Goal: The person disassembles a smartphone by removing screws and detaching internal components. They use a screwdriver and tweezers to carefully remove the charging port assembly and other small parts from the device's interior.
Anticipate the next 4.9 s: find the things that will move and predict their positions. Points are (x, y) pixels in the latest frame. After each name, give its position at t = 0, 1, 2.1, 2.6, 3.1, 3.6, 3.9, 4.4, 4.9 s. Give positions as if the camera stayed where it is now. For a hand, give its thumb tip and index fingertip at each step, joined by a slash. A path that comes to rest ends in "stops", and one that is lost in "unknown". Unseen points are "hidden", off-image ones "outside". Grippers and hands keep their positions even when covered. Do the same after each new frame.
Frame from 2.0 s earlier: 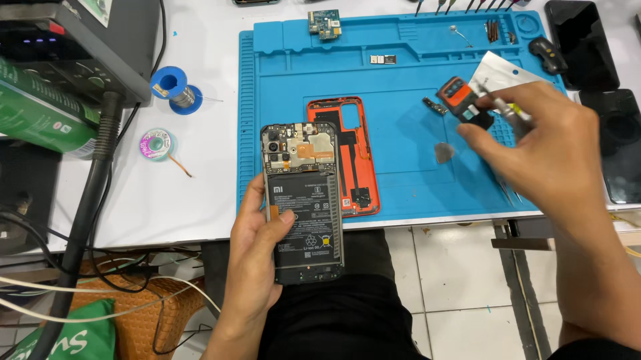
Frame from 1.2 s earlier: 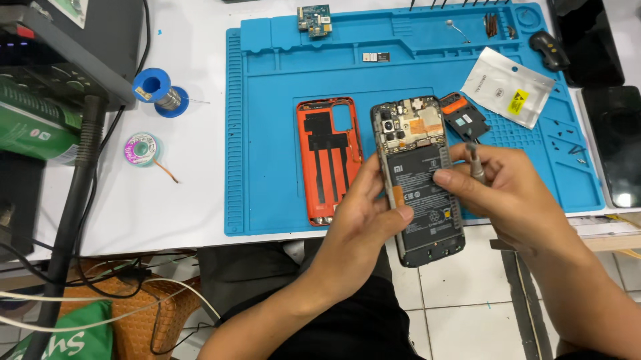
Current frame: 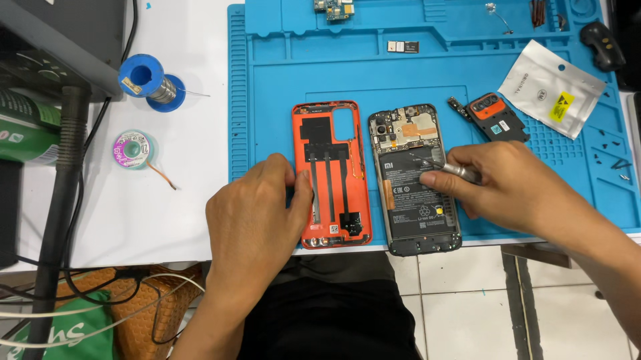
opened smartphone with exposed battery: (415, 180) (406, 181) (403, 169) stops
orange phone back cover: (332, 174) (339, 174) (334, 173) (326, 126) stops
silver precision screwdriver: (457, 171) (450, 261) (459, 242) (467, 158) (402, 117) (413, 116) (411, 118) (405, 122) (405, 128)
left hand: (301, 173)/(283, 191) (350, 153)/(350, 149) (360, 155)/(368, 132) (365, 160)/(372, 153) (365, 158)/(374, 158) (367, 154)/(362, 169) (373, 153)/(372, 159) (377, 150)/(376, 159) (379, 151)/(378, 158)
right hand: (424, 179)/(475, 198) (419, 255)/(432, 222) (427, 231)/(433, 211) (432, 162)/(429, 153) (381, 141)/(378, 143) (395, 130)/(403, 135) (396, 129)/(397, 133) (400, 130)/(389, 139) (415, 136)/(439, 146)

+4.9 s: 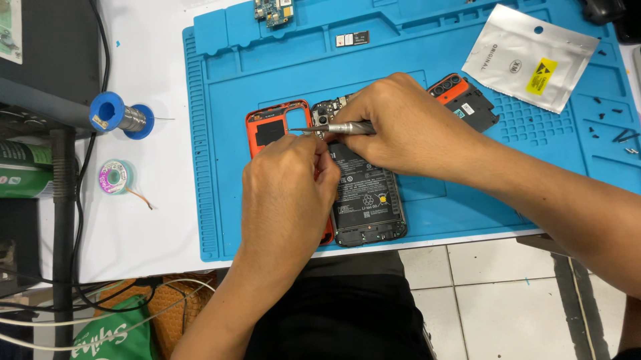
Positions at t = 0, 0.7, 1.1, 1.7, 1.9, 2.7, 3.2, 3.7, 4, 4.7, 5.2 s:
silver precision screwdriver: (343, 128) (325, 145) (331, 158) (331, 160) (334, 167) (411, 237) (382, 237) (373, 226) (375, 227) (381, 228) (392, 227)
left hand: (321, 154)/(321, 162) (272, 156)/(264, 120) (265, 174)/(261, 186) (296, 181)/(288, 148) (294, 182)/(292, 171) (355, 255)/(351, 212) (346, 250)/(348, 209) stops
right hand: (357, 135)/(378, 143) (329, 157)/(341, 180) (344, 170)/(327, 178) (339, 164)/(388, 188) (346, 167)/(378, 185) (440, 261)/(432, 239) (413, 249)/(398, 250) (378, 234)/(405, 219) (461, 231)/(408, 257) (386, 267)/(391, 235) (392, 273)/(383, 208)

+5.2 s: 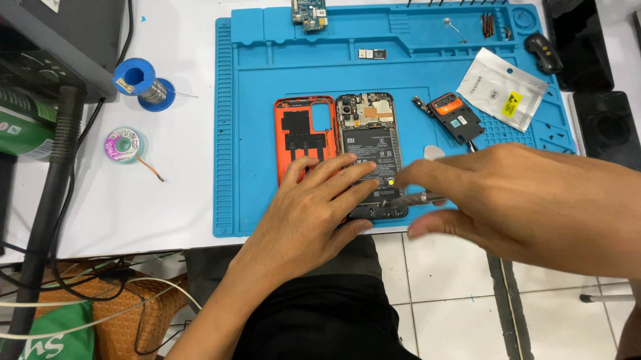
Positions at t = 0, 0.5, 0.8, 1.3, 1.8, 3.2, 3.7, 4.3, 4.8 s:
silver precision screwdriver: (416, 199) (415, 204) (407, 201) (399, 207) hidden (405, 212) (403, 203) (374, 200) hidden
left hand: (369, 224)/(375, 184) (372, 227)/(373, 186) (363, 208)/(349, 214) (348, 225)/(350, 200) (351, 224)/(353, 204) (350, 225)/(356, 205) (335, 208)/(332, 212) (353, 235)/(356, 191) (353, 233)/(354, 193)
right hand: (418, 235)/(405, 186) (479, 202)/(419, 215) (443, 207)/(421, 201) (425, 213)/(412, 210) (417, 225)/(429, 231) (421, 233)/(403, 215) (436, 210)/(419, 203) (401, 205)/(392, 204) (369, 213)/(386, 202)

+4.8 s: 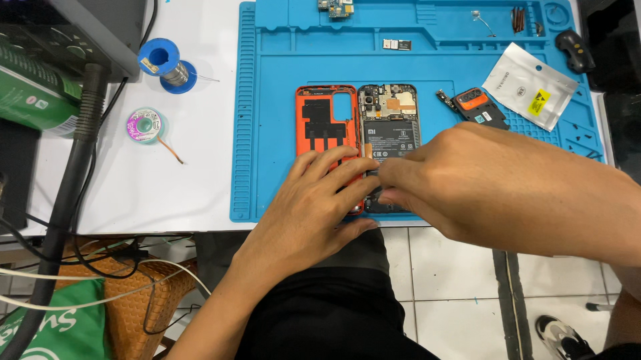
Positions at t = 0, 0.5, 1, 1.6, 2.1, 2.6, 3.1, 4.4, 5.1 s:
silver precision screwdriver: hidden hidden hidden hidden hidden (392, 197) (407, 196) hidden (435, 212)
left hand: (373, 224)/(377, 184) (374, 223)/(375, 183) (375, 224)/(371, 192) (371, 224)/(370, 186) (371, 223)/(374, 185) (372, 224)/(375, 184) (366, 201)/(348, 201) (386, 218)/(395, 198) (389, 216)/(395, 197)
right hand: (392, 204)/(409, 194) (462, 192)/(379, 194) (469, 193)/(391, 203) (448, 192)/(381, 200) (461, 193)/(394, 196) (418, 210)/(411, 201) (442, 208)/(421, 197) (503, 215)/(468, 229) (436, 245)/(456, 216)

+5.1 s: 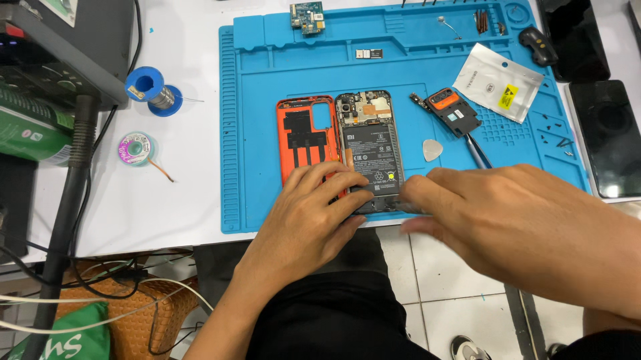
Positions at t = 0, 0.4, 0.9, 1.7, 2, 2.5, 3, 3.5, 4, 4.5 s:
silver precision screwdriver: (409, 208) hidden hidden (420, 203) (441, 191) (439, 192) (424, 193) (423, 194) (426, 193) (421, 196)
left hand: (366, 215)/(370, 197) (365, 216)/(370, 196) (366, 216)/(371, 196) (382, 206)/(372, 206) (341, 200)/(334, 205) (370, 219)/(367, 200) (373, 216)/(370, 200) (373, 214)/(374, 199) stops
right hand: (412, 239)/(428, 210) (488, 213)/(418, 212) (467, 212)/(419, 212) (448, 214)/(431, 208) (466, 199)/(464, 193) (460, 197)/(465, 192) (434, 200)/(465, 195) (449, 192)/(453, 208) (493, 185)/(452, 200) (491, 190)/(464, 204)

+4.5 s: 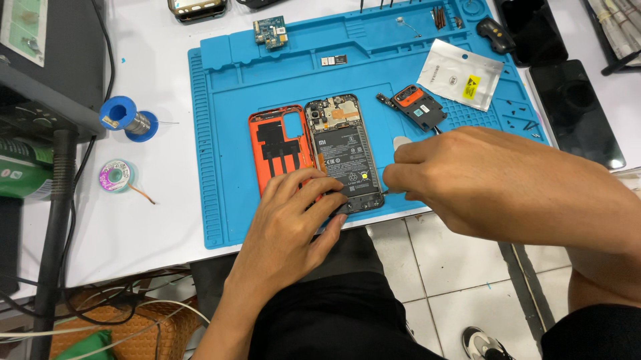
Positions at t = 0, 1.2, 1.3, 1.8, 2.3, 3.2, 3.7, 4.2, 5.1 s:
silver precision screwdriver: (388, 192) (396, 191) (396, 191) (393, 192) (404, 186) (407, 184) (402, 186) stops
right hand: (452, 178)/(428, 195) (463, 180)/(423, 200) (408, 209)/(431, 198) (401, 201)/(447, 195) (405, 211)/(415, 189) (429, 192)/(423, 187) (422, 189)/(415, 185) (428, 190)/(419, 193) (419, 195)/(433, 195)

